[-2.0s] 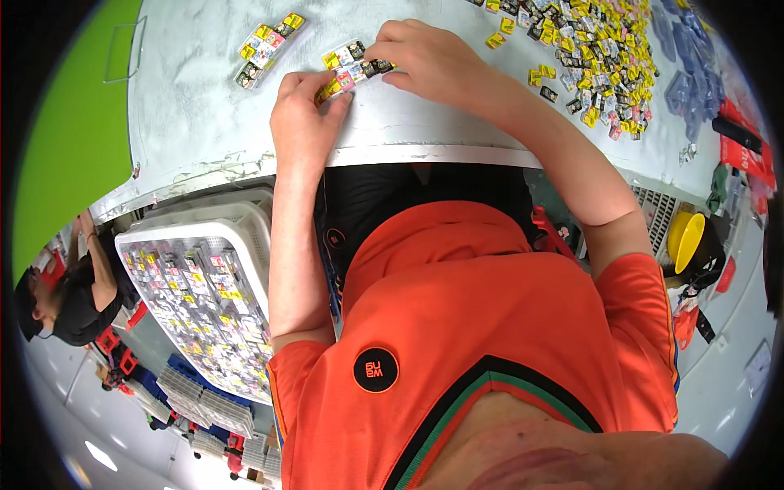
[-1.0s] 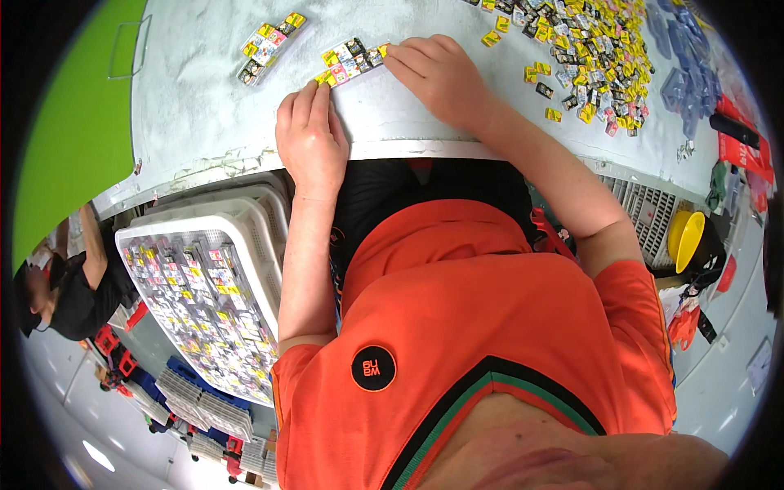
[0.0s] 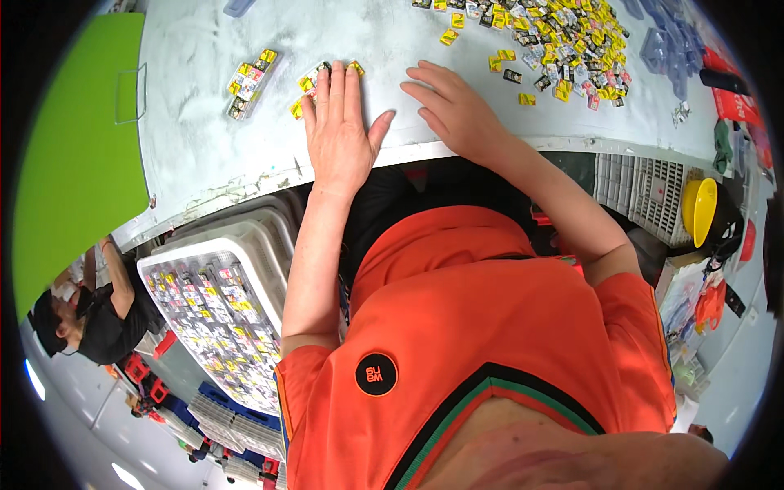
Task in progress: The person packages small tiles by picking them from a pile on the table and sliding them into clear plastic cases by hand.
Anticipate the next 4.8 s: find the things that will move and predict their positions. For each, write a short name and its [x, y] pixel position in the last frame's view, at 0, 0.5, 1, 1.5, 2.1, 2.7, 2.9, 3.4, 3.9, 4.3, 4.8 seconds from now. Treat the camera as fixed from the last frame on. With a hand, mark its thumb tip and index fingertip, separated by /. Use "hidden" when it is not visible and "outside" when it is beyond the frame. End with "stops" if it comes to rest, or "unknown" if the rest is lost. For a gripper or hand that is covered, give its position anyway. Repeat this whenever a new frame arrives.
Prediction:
clear plastic case filled with tiles: [323, 86] [324, 84] [324, 91] [253, 80] stops
empty clear plastic case: hidden hidden hidden hidden hidden hidden hidden hidden [363, 89] [398, 59] [398, 59]
left hand: [392, 112]/[352, 69] [303, 112]/[281, 96] [289, 122]/[281, 108] [237, 122]/[228, 115] [242, 124]/[227, 118] [259, 120]/[231, 112] [259, 120]/[229, 112] [260, 118]/[229, 112] [252, 119]/[220, 115] [362, 95]/[357, 77] [382, 89]/[378, 69]
right hand: [424, 110]/[404, 86] [402, 86]/[385, 69] [363, 60]/[347, 48] [282, 36]/[275, 31] [303, 32]/[296, 22] outside outside outside [400, 105]/[379, 85] [438, 280]/[394, 284] [575, 226]/[614, 240]

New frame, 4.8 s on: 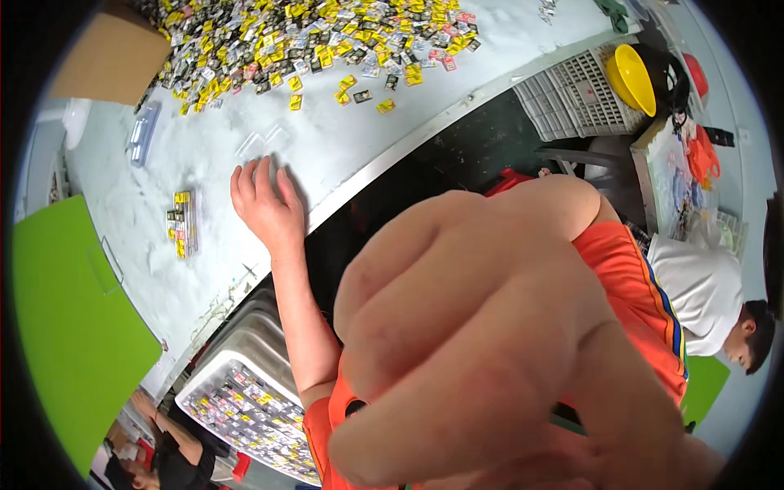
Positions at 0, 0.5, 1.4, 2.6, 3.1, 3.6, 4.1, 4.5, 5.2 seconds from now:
empty clear plastic case: [261, 146] [261, 146] [261, 146] [261, 146] [261, 146] [261, 146] [257, 153] [253, 162] [253, 162]
left hand: [279, 170]/[266, 157] [278, 165]/[267, 150] [376, 121]/[356, 87] [369, 129]/[348, 95] [346, 126]/[341, 106] [313, 148]/[306, 129] [272, 167]/[264, 157] [349, 120]/[361, 89] [344, 123]/[355, 97]
right hand: [368, 217]/[328, 227] [432, 90]/[418, 73] [388, 108]/[372, 87] [389, 105]/[378, 85] [389, 98]/[390, 85] [377, 127]/[378, 109] [379, 125]/[381, 103] [373, 129]/[375, 106] [376, 123]/[376, 104]

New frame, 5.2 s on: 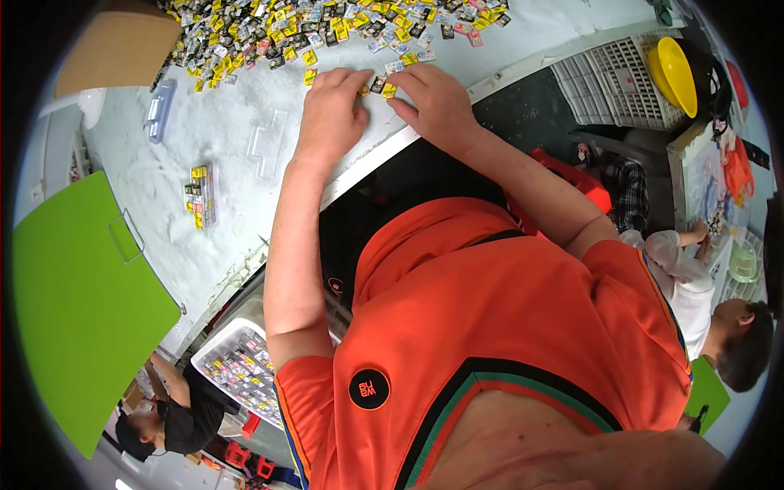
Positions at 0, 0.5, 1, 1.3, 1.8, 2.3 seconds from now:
short row of yellow and black tiles: [377, 86] [378, 86] [383, 87] [318, 123] [268, 142] [268, 140]
left hand: [360, 102]/[371, 75] [366, 91]/[371, 67] [373, 97]/[377, 78] [318, 135]/[311, 119] [275, 150]/[263, 142] [275, 152]/[261, 145]
right hand: [393, 101]/[392, 83] [394, 100]/[394, 82] [396, 101]/[391, 82] [341, 124]/[326, 110] [280, 131]/[264, 129] [281, 127]/[274, 126]

